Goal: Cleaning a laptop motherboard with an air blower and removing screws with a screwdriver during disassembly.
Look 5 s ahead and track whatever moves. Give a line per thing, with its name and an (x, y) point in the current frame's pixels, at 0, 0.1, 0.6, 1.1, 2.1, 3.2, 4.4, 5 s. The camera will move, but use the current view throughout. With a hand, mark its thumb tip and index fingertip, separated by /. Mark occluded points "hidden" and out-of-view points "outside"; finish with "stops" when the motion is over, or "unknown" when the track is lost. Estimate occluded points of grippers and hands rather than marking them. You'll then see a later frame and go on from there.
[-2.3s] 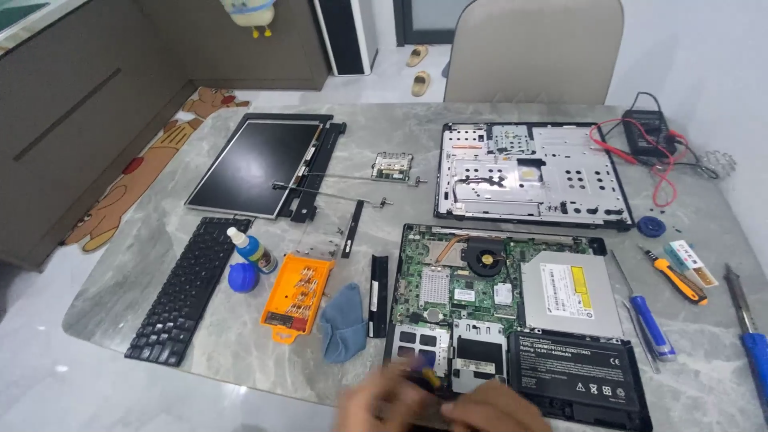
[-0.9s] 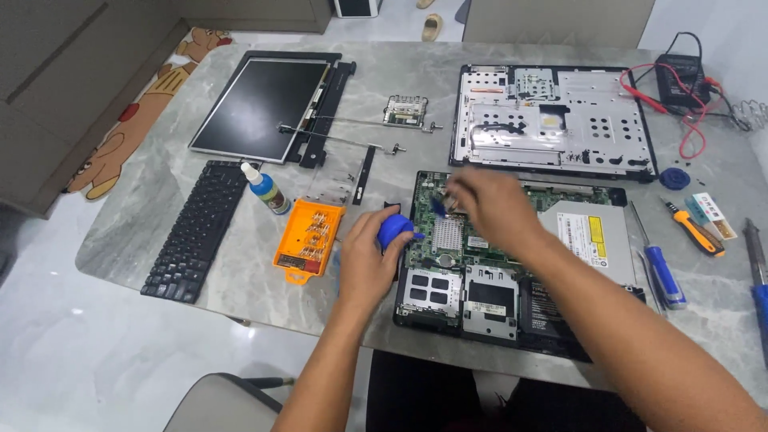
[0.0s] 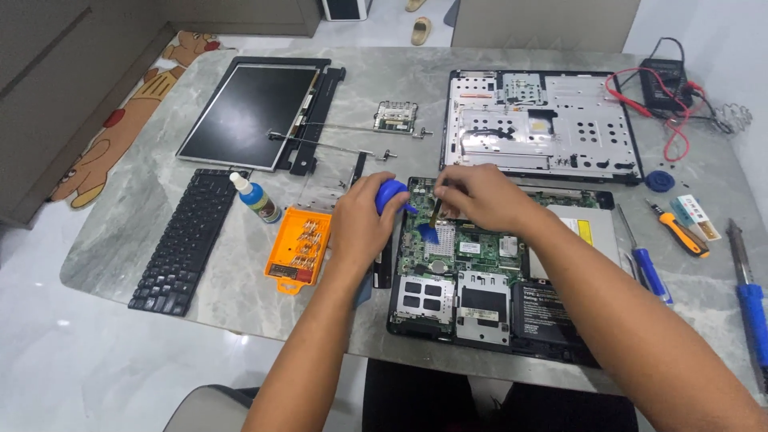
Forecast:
blue rubber air blower: (391, 198) (393, 201) (398, 210) (417, 219) (461, 211) (479, 191) (523, 170) (541, 174)
small blue-bristled brush: (433, 218) (452, 192) (434, 219) (473, 238) (514, 230) (557, 191) (563, 197) (605, 201)
left hand: (409, 195)/(393, 177) (410, 200)/(396, 186) (408, 210)/(405, 195) (428, 225)/(423, 207) (470, 219)/(467, 196) (489, 198)/(479, 179) (530, 174)/(525, 159) (547, 182)/(544, 161)
right hand: (439, 193)/(436, 198) (458, 172)/(455, 173) (441, 201)/(426, 197) (484, 215)/(483, 211) (534, 215)/(530, 211) (580, 177)/(578, 176) (586, 192)/(579, 190) (640, 194)/(640, 197)

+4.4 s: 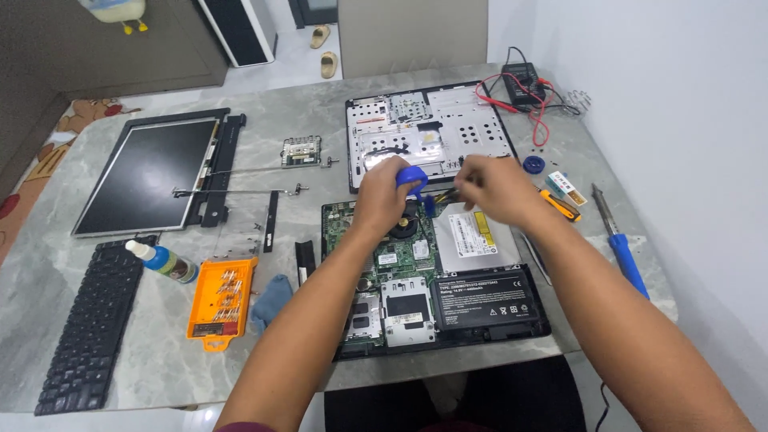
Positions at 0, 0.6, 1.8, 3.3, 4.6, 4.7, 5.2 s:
blue rubber air blower: (412, 180) (425, 181) (475, 174) (442, 287) (333, 337) (323, 338) (256, 338)
small blue-bristled brush: (446, 197) (484, 193) (514, 190) (518, 271) (376, 342) (379, 338) (465, 274)
left hand: (418, 182)/(412, 170) (432, 186)/(427, 169) (481, 178)/(475, 168) (453, 296)/(450, 282) (340, 340)/(339, 326) (328, 340)/(325, 331) (256, 341)/(254, 317)
right hand: (462, 189)/(458, 188) (507, 181)/(510, 184) (529, 192)/(531, 192) (533, 277)/(543, 275) (396, 340)/(386, 341) (395, 339)/(385, 338) (485, 284)/(488, 283)

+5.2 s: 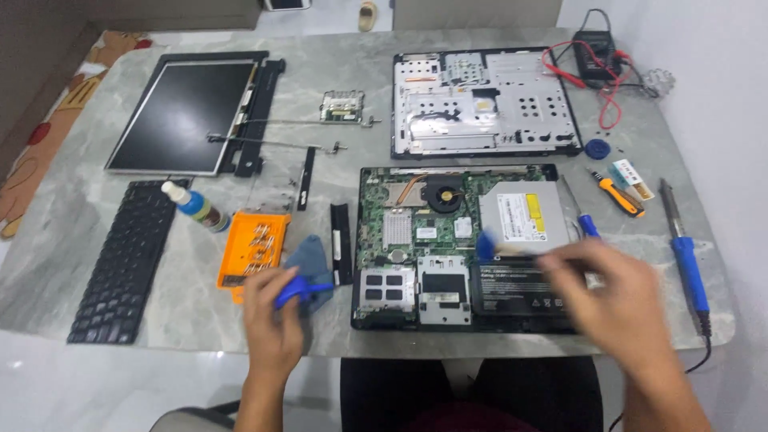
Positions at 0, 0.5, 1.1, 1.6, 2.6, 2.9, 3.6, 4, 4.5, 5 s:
small blue-bristled brush: (518, 252) (654, 247) stops
laptop base with motherboard: (466, 244) (466, 244) (466, 244) (466, 246) (411, 197) (405, 179) (472, 130) (470, 142) (493, 141) (510, 140)
left hand: (292, 295)/(292, 270) (314, 286)/(305, 273) (378, 338)/(329, 297) (373, 306)/(352, 299) (352, 237)/(278, 217) (359, 210)/(288, 173) (402, 153)/(359, 61) (430, 252)/(365, 173) (403, 211)/(385, 183) (406, 186)/(392, 160)
right hand: (544, 266)/(546, 265) (652, 283)/(655, 283) (554, 335)/(578, 284) (526, 342)/(555, 276) (470, 345)/(485, 285) (453, 335)/(463, 276) (507, 213)/(602, 132) (497, 203)/(548, 159) (516, 200)/(580, 149) (539, 184)/(555, 175)

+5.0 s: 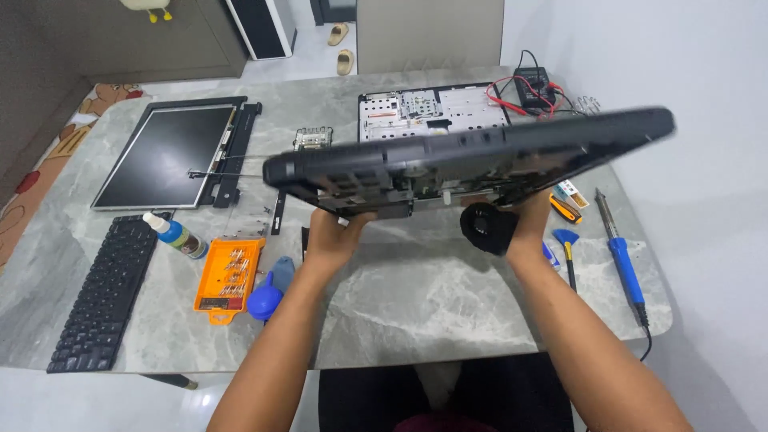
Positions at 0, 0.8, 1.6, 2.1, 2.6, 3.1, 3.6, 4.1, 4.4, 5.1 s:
laptop base with motherboard: (454, 166) (437, 161) (421, 295) (436, 330) (439, 333) (445, 325) (449, 301) (444, 297) stops
black cooling fan: (487, 228) (487, 228) (487, 228) (487, 228) (487, 228) (487, 228) (487, 228) (487, 228) (457, 243) (430, 218)
left hand: (367, 210)/(353, 189) (371, 237)/(355, 209) (409, 399)/(409, 387) unknown
right hand: (477, 201)/(486, 192) (474, 218)/(488, 184) (508, 274)/(500, 254) (499, 293)/(472, 257) (493, 276)/(458, 246) (485, 268)/(453, 233) (482, 248)/(466, 217) (486, 276)/(480, 224) (465, 286)/(480, 243) (446, 263)/(456, 220)

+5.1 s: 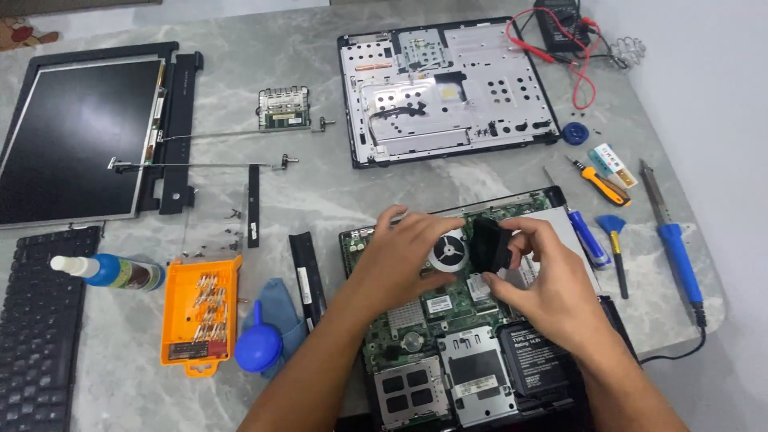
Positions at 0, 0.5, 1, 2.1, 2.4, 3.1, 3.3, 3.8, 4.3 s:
black cooling fan: (488, 245) (459, 249) (461, 254) (455, 254) stops
left hand: (453, 279)/(463, 219) (445, 279)/(440, 222) (436, 274)/(424, 230) (433, 275)/(413, 236) (432, 277)/(414, 232) (430, 271)/(416, 228) (425, 259)/(418, 225) (417, 247)/(412, 222) (421, 254)/(412, 214)
right hand: (492, 284)/(504, 226) (465, 282)/(452, 217) (454, 278)/(449, 221) (458, 276)/(453, 250) (458, 273)/(462, 259) (454, 269)/(458, 251) (451, 274)/(449, 233) (454, 270)/(449, 231) (462, 269)/(453, 235)

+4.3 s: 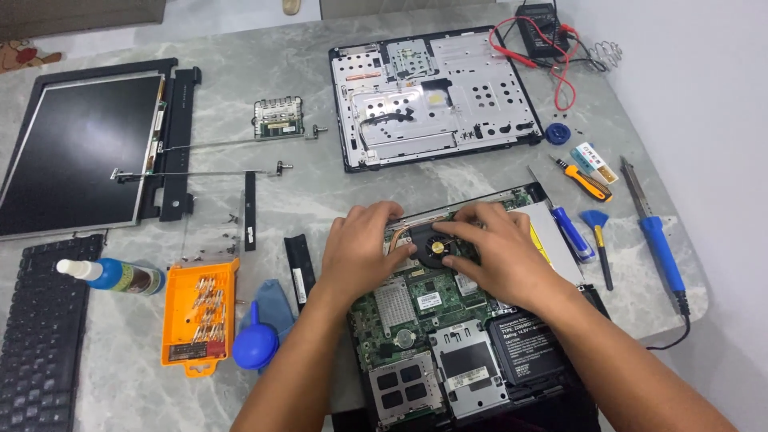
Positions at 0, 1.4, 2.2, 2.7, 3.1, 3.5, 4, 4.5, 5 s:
blue-handled screwdriver: (565, 222) (549, 197) (239, 195) (183, 213) (188, 219) (192, 222) (263, 164) (475, 150) (477, 174)
left hand: (410, 251)/(401, 213) (414, 255)/(401, 214) (404, 238)/(393, 204) (398, 233)/(400, 219) (404, 242)/(398, 222) (412, 241)/(398, 219) (376, 221)/(377, 208) (387, 206)/(363, 166) (409, 222)/(397, 186)
right hand: (450, 264)/(441, 231) (551, 207)/(560, 190) (263, 201)/(256, 151) (202, 215)/(177, 174) (204, 218)/(172, 184) (210, 221)/(176, 194) (289, 165)/(306, 113) (498, 148)/(524, 116) (496, 171)/(513, 141)

